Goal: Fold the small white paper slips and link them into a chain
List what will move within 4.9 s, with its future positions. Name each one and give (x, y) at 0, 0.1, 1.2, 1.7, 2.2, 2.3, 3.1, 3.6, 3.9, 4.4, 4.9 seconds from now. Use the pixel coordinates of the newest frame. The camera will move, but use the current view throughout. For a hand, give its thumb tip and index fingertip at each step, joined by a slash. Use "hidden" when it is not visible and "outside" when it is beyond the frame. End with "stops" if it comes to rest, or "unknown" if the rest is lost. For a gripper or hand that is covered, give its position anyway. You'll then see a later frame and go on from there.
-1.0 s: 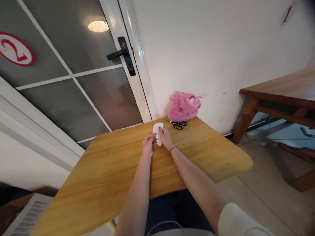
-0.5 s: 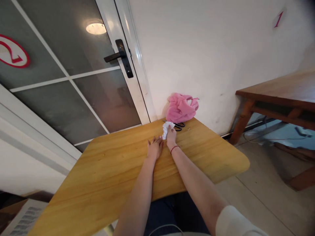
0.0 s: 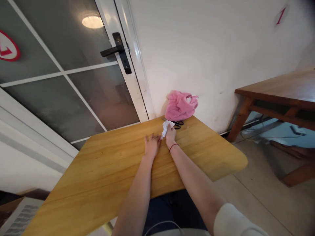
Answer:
bunch of small white paper slips: (166, 127) (166, 128) (154, 132) (151, 135) (151, 135) (152, 134) (148, 139) (148, 139) (149, 136) (150, 139) (148, 141)
left hand: (161, 140)/(162, 138) (159, 140)/(160, 139) (148, 134)/(148, 133) unknown
right hand: (167, 124)/(167, 123) (167, 124)/(167, 123) (156, 126)/(156, 131) (152, 130)/(153, 135) (151, 130)/(152, 134) (152, 129)/(152, 131) (146, 136)/(146, 135) (146, 135)/(146, 134) (148, 134)/(148, 132) (150, 133)/(151, 131) (147, 134)/(147, 132)

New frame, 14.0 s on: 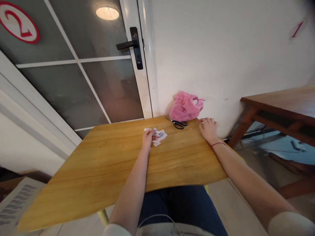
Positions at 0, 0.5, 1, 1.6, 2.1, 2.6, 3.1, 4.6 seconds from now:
white paper slip with blue writing: hidden (160, 137) (158, 139) (157, 141) (158, 142) (158, 143) (159, 144) (161, 143)
right hand: (199, 123)/(198, 122) (161, 133)/(161, 136) (161, 138)/(161, 141) (162, 142)/(160, 140) (163, 143)/(161, 143) (163, 144)/(163, 146) (163, 147)/(167, 151) (163, 141)/(169, 150)

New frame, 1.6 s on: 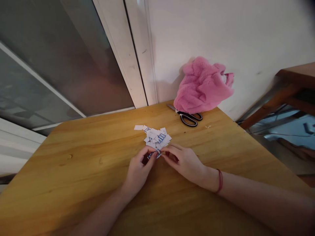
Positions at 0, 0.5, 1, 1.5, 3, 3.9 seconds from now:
white paper slip with blue writing: (156, 153) (156, 156) (157, 158) (158, 160) stops
left hand: (157, 153)/(158, 156) (158, 157)/(160, 159) (159, 158)/(161, 158) (161, 160)/(162, 162) (161, 158)/(160, 163) (160, 157)/(159, 162)
right hand: (164, 155)/(160, 151) (164, 157)/(162, 156) (166, 160)/(165, 163) (166, 164)/(171, 171) (166, 157)/(176, 173) (163, 158)/(170, 165)

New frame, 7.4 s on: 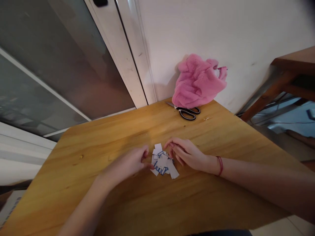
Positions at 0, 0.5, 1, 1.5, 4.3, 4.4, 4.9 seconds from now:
left hand: (153, 168)/(146, 162) (149, 155)/(150, 151) (150, 154)/(149, 156) (164, 157)/(166, 157) unknown
right hand: (170, 145)/(165, 150) (168, 152)/(163, 152) (170, 151)/(163, 152) (166, 161)/(167, 160) unknown

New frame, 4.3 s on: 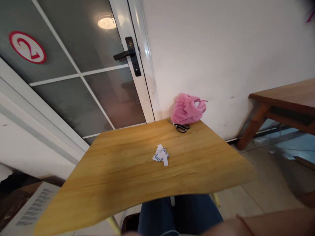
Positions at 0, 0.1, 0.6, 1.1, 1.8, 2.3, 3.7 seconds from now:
bunch of small white paper slips: (161, 155) (161, 155) (165, 155) (159, 152) (158, 157) (156, 159) (159, 158)

